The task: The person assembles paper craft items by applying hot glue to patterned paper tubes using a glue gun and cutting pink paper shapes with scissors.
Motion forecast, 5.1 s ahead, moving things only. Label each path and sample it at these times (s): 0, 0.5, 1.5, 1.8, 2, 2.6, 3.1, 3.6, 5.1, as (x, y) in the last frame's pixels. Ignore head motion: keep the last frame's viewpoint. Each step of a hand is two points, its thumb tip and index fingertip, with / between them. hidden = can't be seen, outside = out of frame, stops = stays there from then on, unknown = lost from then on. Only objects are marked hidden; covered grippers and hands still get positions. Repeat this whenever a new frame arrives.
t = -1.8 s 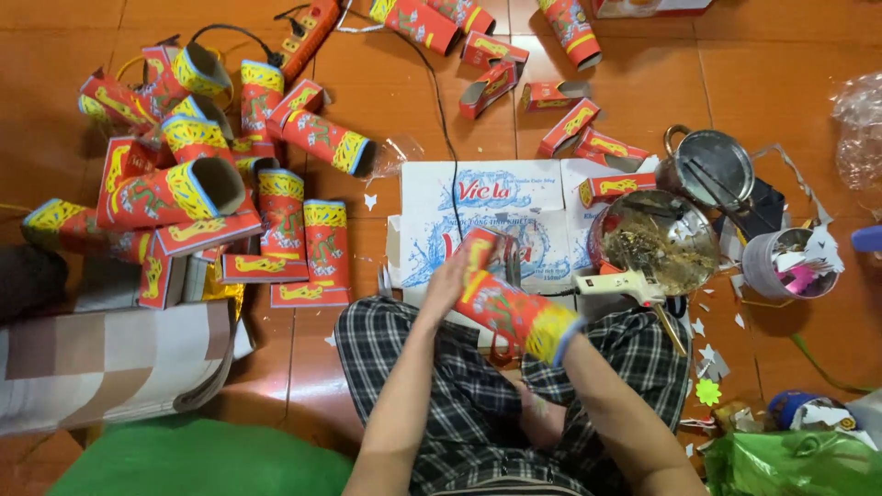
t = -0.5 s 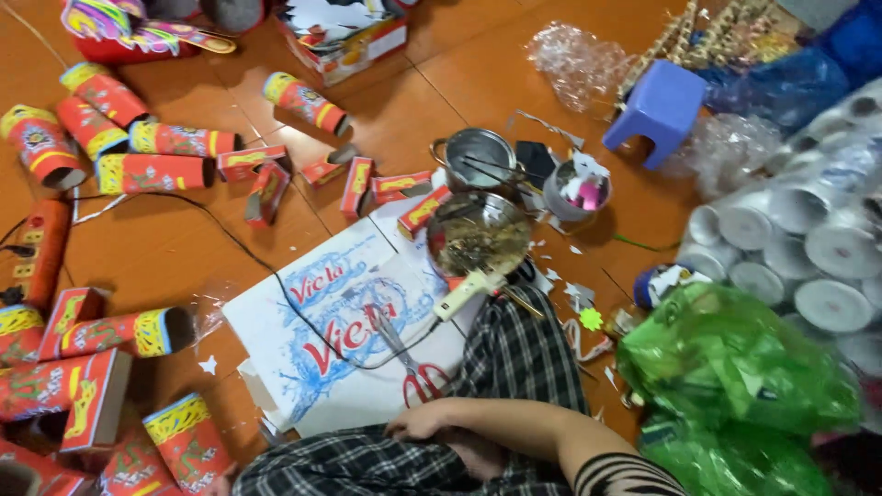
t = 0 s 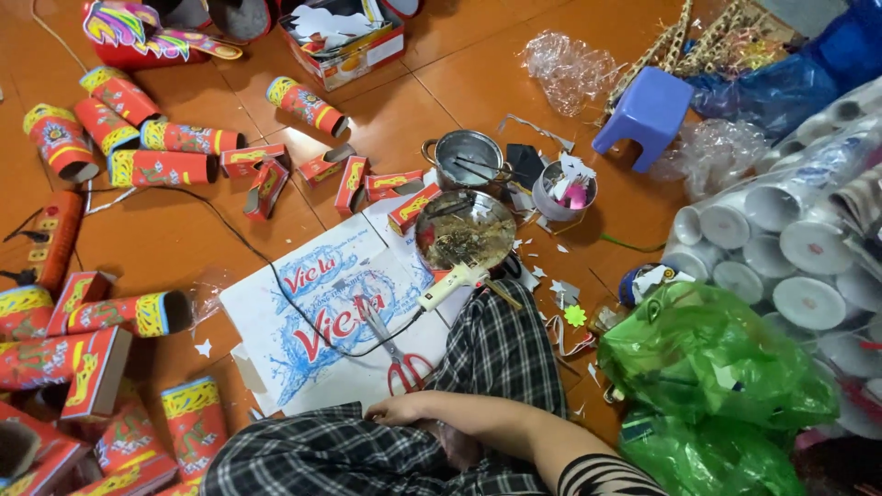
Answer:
red patterned paper tube: (161, 168) (161, 168) (62, 157) (220, 326) stops
red patterned paper tube: (59, 142) (59, 142) (59, 142) (59, 142) (66, 147) (262, 260) (354, 340) stops
red patterned paper tube: (121, 95) (121, 95) (121, 95) (121, 95) (121, 95) (121, 95) (121, 95) (154, 120) (176, 275)
red patterned paper tube: (105, 125) (105, 125) (105, 125) (105, 125) (136, 146) (364, 237) stops
red-handled scissors: (398, 358) (398, 358) hidden hidden hidden hidden hidden hidden (309, 328)
right hand: (379, 421)/(367, 420) (376, 362)/(372, 355) (161, 195)/(157, 192) (124, 218)/(127, 200) (137, 188)/(144, 169) (285, 249)/(290, 242) (223, 139)/(221, 138) (247, 148)/(246, 142) (376, 302)/(370, 301)

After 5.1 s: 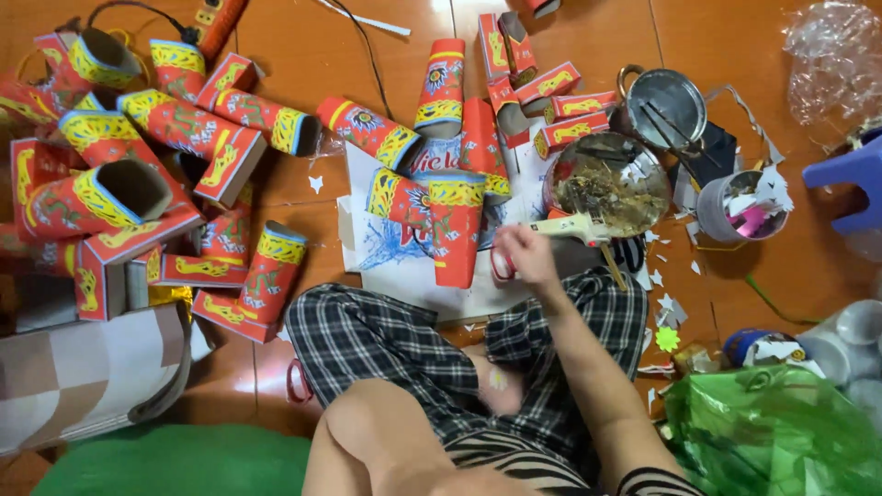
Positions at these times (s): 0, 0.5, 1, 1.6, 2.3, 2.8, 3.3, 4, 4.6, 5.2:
white hot glue gun: (572, 227) (572, 227) (572, 227) (572, 227) (572, 227) (572, 227) (572, 227) (593, 233) (548, 325) (470, 326)
red paper boot foot piece: (506, 110) (519, 115) (513, 112) (437, 225) (442, 252) (432, 236) (434, 242) (429, 258) (366, 239) (350, 239)
red-handled scissors: (502, 259) (519, 253) stops
right hand: (503, 237)/(497, 232) (522, 138)/(543, 141) (503, 142)/(517, 125) (468, 278)/(469, 272) (457, 279)/(465, 235) (457, 233)/(458, 223) (461, 261)/(467, 230) (574, 215)/(573, 220) (508, 310)/(507, 281) (455, 316)/(452, 315)

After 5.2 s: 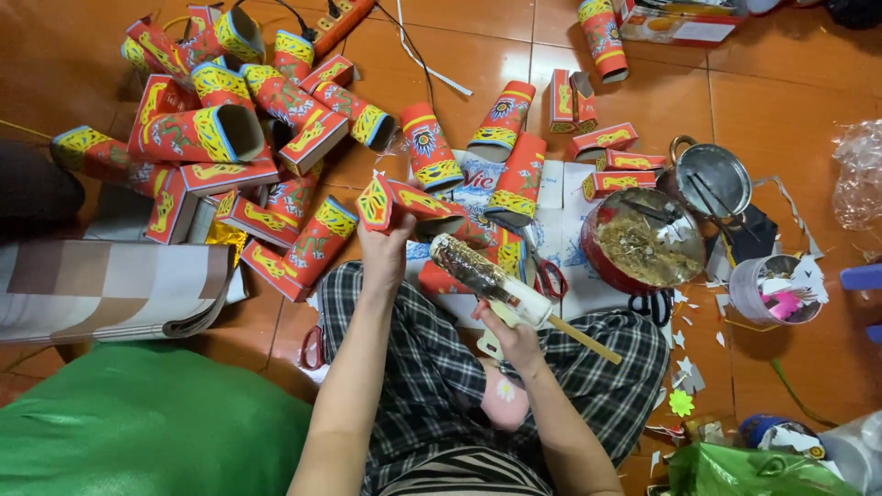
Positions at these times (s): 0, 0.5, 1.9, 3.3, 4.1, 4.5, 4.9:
white hot glue gun: (493, 282) (494, 281) (483, 283) (490, 271) (623, 262) (623, 271) (623, 271)
red patterned paper tube: (478, 234) (478, 234) (478, 234) (478, 234) (478, 234) (545, 251) (541, 314)
red paper boot foot piece: (405, 205) (409, 204) (405, 194) (419, 196) (436, 240) (478, 305) (441, 316)
left hand: (417, 217)/(394, 186) (425, 222)/(400, 182) (426, 198)/(399, 179) (440, 205)/(416, 186) (445, 227)/(436, 225) (479, 289)/(474, 271) (447, 344)/(453, 312)
right hand: (474, 305)/(470, 308) (469, 287)/(468, 315) (472, 308)/(484, 304) (480, 298)/(495, 294) (615, 257)/(611, 276) (539, 270)/(588, 246) (574, 284)/(537, 272)

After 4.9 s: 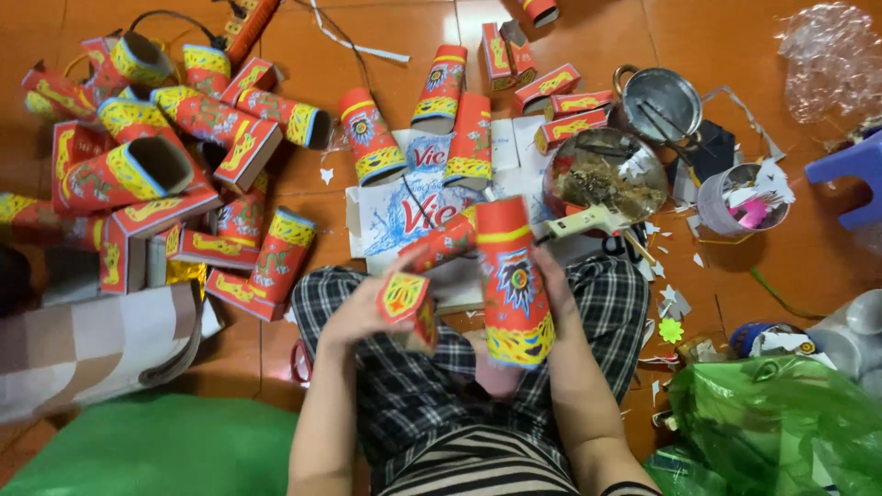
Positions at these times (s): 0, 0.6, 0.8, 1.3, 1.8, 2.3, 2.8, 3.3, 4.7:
red patterned paper tube: (513, 282) (490, 318) (495, 305) (494, 315) (493, 316) (473, 268) (486, 262) (473, 255) (245, 263)
red paper boot foot piece: (409, 309) (441, 280) (440, 258) (419, 234) (449, 253) (391, 233) (417, 227) (413, 227) (207, 307)
left hand: (421, 335)/(421, 302) (445, 315)/(437, 283) (451, 287)/(443, 251) (446, 244)/(417, 227) (475, 271)/(449, 239) (423, 241)/(380, 216) (399, 234)/(405, 220) (392, 222)/(411, 221) (394, 212)/(389, 196)
right hand: (538, 246)/(501, 243) (451, 327)/(461, 244) (463, 310)/(469, 242) (482, 331)/(484, 272) (477, 327)/(480, 279) (555, 286)/(551, 292) (527, 261)/(516, 272) (502, 247)/(494, 255) (508, 239)/(501, 233)

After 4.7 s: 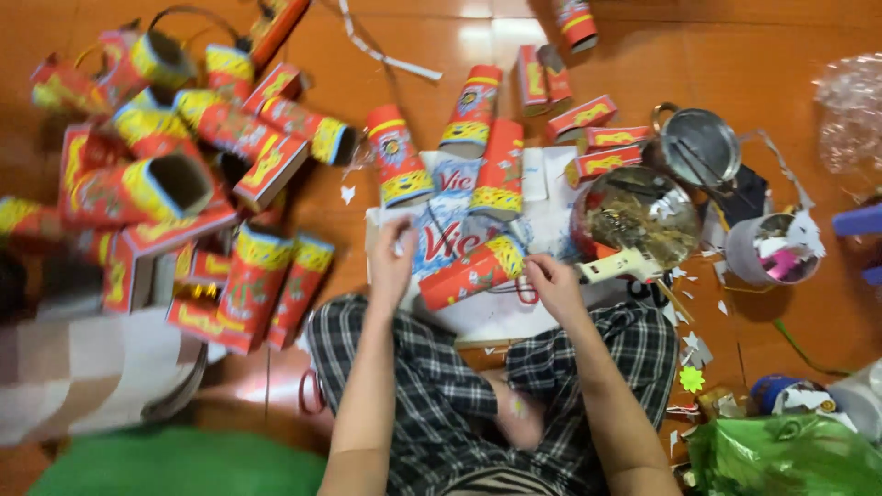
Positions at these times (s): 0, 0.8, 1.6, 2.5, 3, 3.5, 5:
white hot glue gun: (617, 266) (617, 266) (616, 254) (501, 315) (495, 321) (494, 307) (619, 255)
red paper boot foot piece: (605, 163) (597, 145) (480, 275) (378, 263) (382, 271) (381, 272) (460, 324)
left hand: (414, 234)/(410, 217) (450, 243)/(445, 240) (456, 246)/(447, 230) (390, 262)/(349, 217) (402, 269)/(361, 221) (418, 263)/(373, 217) (453, 297)/(443, 293)
right hand: (531, 266)/(524, 259) (568, 156)/(566, 136) (604, 254)/(584, 260) (496, 336)/(478, 344) (484, 341)/(475, 349) (482, 332)/(485, 339) (609, 250)/(587, 267)

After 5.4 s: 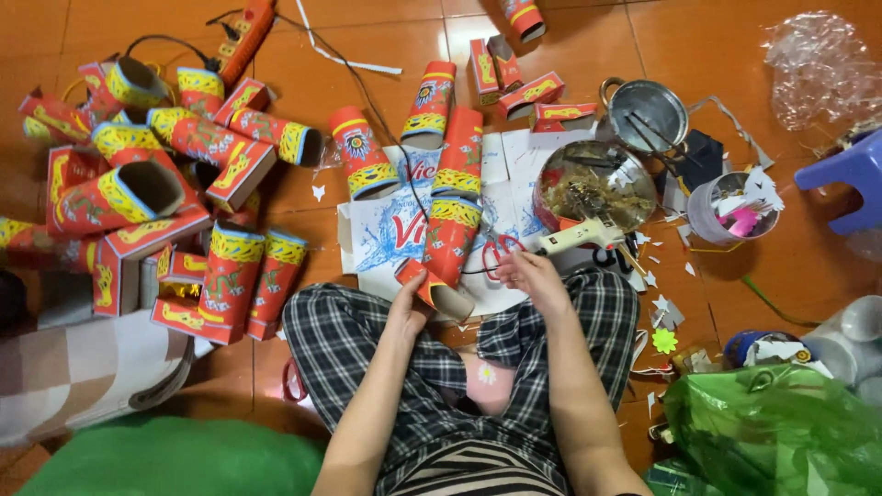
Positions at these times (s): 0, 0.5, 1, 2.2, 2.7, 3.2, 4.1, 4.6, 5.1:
red patterned paper tube: (449, 238) (449, 238) (512, 299) (483, 304) (462, 276) (464, 290) (480, 294) (479, 295) (406, 248)
red paper boot foot piece: (434, 291) (388, 271) (458, 347) (433, 257) (367, 247) (368, 245) (412, 242) (425, 249) (323, 237)
left hand: (425, 269)/(422, 272) (384, 257)/(370, 249) (448, 360)/(472, 321) (456, 275)/(427, 234) (398, 253)/(345, 222) (403, 256)/(357, 219) (400, 252)/(409, 245) (408, 256)/(408, 248) (315, 261)/(324, 260)
right hand: (514, 250)/(502, 257) (547, 244)/(522, 251) (522, 325)/(486, 245) (472, 315)/(477, 278) (528, 294)/(531, 306) (482, 318)/(473, 306) (528, 293)/(513, 283) (522, 286)/(506, 286) (506, 265)/(484, 252)

